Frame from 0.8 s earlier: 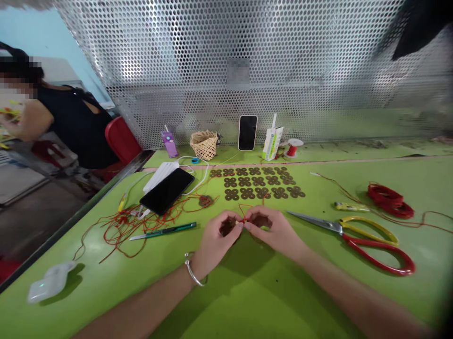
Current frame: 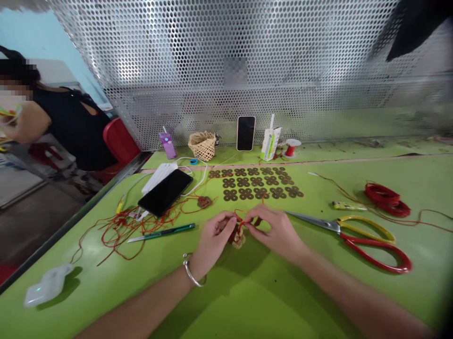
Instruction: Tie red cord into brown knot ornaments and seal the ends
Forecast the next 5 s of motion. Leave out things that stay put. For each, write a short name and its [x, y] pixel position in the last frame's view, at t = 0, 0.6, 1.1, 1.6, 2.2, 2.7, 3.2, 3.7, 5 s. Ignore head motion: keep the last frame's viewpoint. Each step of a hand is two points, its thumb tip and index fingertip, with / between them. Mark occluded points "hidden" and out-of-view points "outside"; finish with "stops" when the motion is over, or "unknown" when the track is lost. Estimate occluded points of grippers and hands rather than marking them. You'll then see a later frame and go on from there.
brown knot ornament with red cord: [238, 234] [238, 233] [240, 231] [239, 236] [236, 234] [237, 234] [227, 229] [229, 234] [228, 234]
left hand: [240, 220]/[240, 225] [237, 218]/[243, 225] [244, 224]/[244, 232] [245, 223]/[242, 233] [243, 221]/[241, 234] [242, 224]/[239, 238] [239, 223]/[240, 229] [243, 229]/[243, 234] [241, 230]/[241, 239]
right hand: [250, 225]/[244, 226] [251, 224]/[245, 225] [251, 227]/[243, 230] [250, 230]/[245, 230] [267, 197]/[268, 200] [247, 235]/[233, 215] [239, 236]/[240, 249] [250, 214]/[245, 231] [243, 232]/[241, 228]

